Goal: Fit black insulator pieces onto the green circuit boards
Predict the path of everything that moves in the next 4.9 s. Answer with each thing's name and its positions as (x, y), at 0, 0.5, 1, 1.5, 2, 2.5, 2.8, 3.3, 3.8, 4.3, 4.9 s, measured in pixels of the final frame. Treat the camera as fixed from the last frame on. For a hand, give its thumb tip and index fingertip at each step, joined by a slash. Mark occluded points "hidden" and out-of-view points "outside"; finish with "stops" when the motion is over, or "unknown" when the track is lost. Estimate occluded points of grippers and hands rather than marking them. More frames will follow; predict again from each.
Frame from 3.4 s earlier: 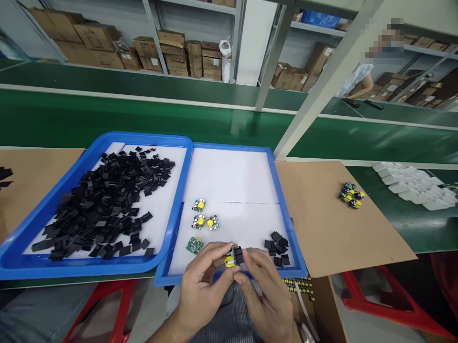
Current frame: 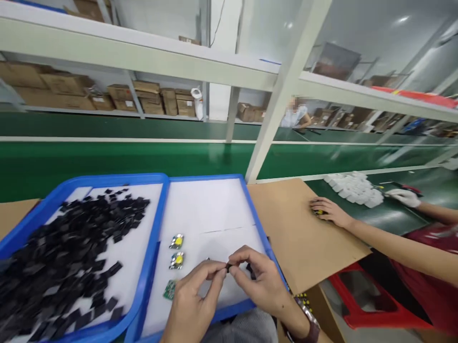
green circuit board with yellow transformer: (199, 261) (199, 261) (199, 261) (215, 261) (221, 268) (223, 276) (224, 279) (225, 279) (225, 285) stops
black insulator piece: (228, 268) (230, 269) (249, 267) (241, 272) (230, 273) (229, 278) (229, 280) (228, 280) (227, 286) (227, 287) (228, 281)
left hand: (222, 273)/(226, 272) (228, 273)/(229, 279) (191, 269)/(190, 253) (213, 273)/(213, 248) (216, 278)/(218, 260) (225, 291)/(226, 267) (227, 293)/(228, 270) (226, 293)/(227, 270) (227, 299)/(228, 275) (227, 298)/(229, 275) (222, 295)/(224, 271)
right hand: (232, 272)/(227, 264) (234, 274)/(229, 274) (251, 270)/(248, 264) (246, 272)/(243, 267) (236, 276)/(232, 270) (234, 281)/(227, 278) (235, 284)/(228, 281) (236, 284)/(229, 281) (232, 286)/(228, 285) (232, 285)/(228, 288) (233, 297)/(229, 280)

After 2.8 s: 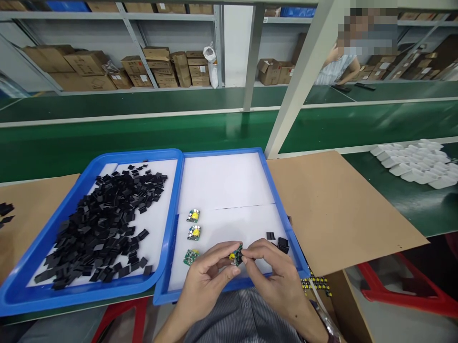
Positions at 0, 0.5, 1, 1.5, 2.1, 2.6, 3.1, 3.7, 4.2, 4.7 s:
green circuit board with yellow transformer: (236, 255) (237, 255) (238, 260) (237, 261) (235, 259) (231, 262) (342, 183) (353, 191) stops
green circuit board with yellow transformer: (190, 257) (190, 257) (190, 257) (190, 257) (190, 257) (190, 257) (195, 254) (199, 252) (203, 256) (203, 256)
black insulator piece: (242, 254) (242, 254) (241, 259) (240, 259) (241, 255) (234, 257) (345, 179) (348, 190) stops
left hand: (239, 267)/(241, 247) (239, 267)/(240, 247) (240, 272)/(241, 251) (241, 270)/(243, 250) (236, 267)/(237, 247) (230, 268)/(236, 252) unknown
right hand: (248, 260)/(241, 258) (250, 260)/(242, 258) (245, 261)/(241, 260) (246, 260)/(241, 263) (246, 271)/(242, 256) (235, 281)/(235, 262) (347, 176)/(341, 175) (277, 234)/(274, 232) (254, 261)/(243, 264) (242, 291)/(235, 288)

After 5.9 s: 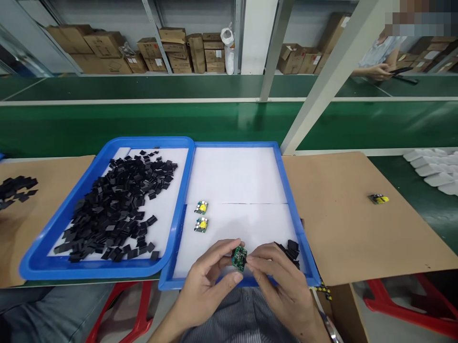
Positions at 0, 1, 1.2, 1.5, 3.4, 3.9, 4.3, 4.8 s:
green circuit board with yellow transformer: (239, 257) (241, 261) (241, 258) (242, 257) (249, 250) (383, 199) (387, 206) (387, 206)
green circuit board with yellow transformer: (201, 225) (201, 225) (201, 225) (201, 225) (201, 225) (201, 225) (207, 228) (215, 232)
black insulator piece: (248, 259) (246, 261) (247, 258) (247, 258) (253, 247) (390, 199) hidden hidden
left hand: (237, 272)/(240, 244) (243, 273)/(246, 246) (242, 269)/(246, 247) (241, 268)/(246, 248) (244, 262)/(256, 255) unknown
right hand: (256, 267)/(246, 264) (252, 265)/(247, 261) (252, 263)/(246, 252) (252, 262)/(247, 259) (255, 256)/(257, 246) (391, 187)/(389, 185) (327, 217)/(324, 213) (275, 239)/(271, 244)

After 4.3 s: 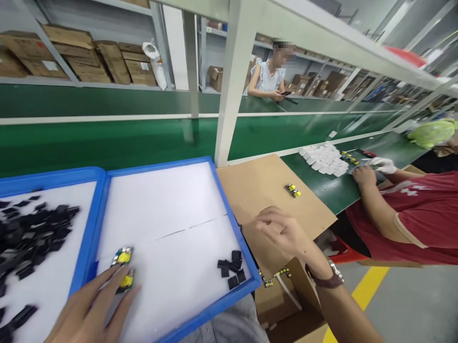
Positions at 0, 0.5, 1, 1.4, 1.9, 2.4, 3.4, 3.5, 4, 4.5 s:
green circuit board with yellow transformer: (129, 294) (145, 295) (157, 295) (157, 295) (157, 295) (162, 294) (175, 321) (175, 322) stops
black insulator piece: hidden (215, 268) (189, 310) (187, 315) (202, 303) (206, 298) (183, 315) (182, 317) (183, 315) (183, 320)
right hand: (259, 225)/(257, 222) (220, 266)/(217, 274) (192, 310)/(195, 314) (195, 324)/(182, 329) (204, 306)/(202, 295) (210, 298)/(209, 296) (187, 321)/(184, 319) (186, 322)/(183, 321) (189, 319)/(184, 323) (184, 320)/(180, 317)

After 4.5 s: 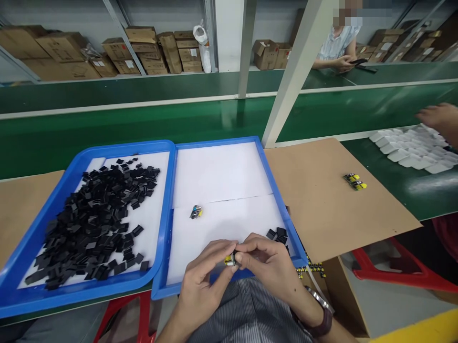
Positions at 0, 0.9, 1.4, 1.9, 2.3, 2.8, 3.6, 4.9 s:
green circuit board with yellow transformer: (231, 259) (234, 256) (346, 181) (352, 185) stops
green circuit board with yellow transformer: (196, 212) (196, 212) (196, 212) (196, 212) (218, 231) (221, 242) (220, 240) (235, 252)
black insulator piece: (235, 257) (236, 251) (351, 180) hidden hidden hidden hidden hidden
black insulator piece: hidden hidden hidden hidden hidden (249, 256) (247, 255) (240, 248)
right hand: (237, 257)/(234, 255) (233, 270)/(234, 256) (349, 176)/(348, 176) (320, 192)/(321, 185) (276, 231)/(272, 235) (260, 261)/(247, 259) (257, 257)/(247, 258) (247, 251)/(240, 253)

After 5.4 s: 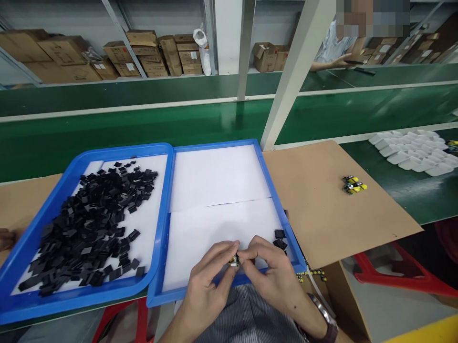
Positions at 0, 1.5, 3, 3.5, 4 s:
green circuit board with yellow transformer: (234, 260) (236, 258) (233, 262) (230, 269) (223, 251)
left hand: (232, 266)/(241, 247) (233, 268)/(234, 248) (231, 270)/(229, 251) unknown
right hand: (245, 258)/(238, 263) (244, 270)/(239, 252) (240, 272)/(233, 262) (237, 280)/(239, 262) (245, 257)/(246, 254)

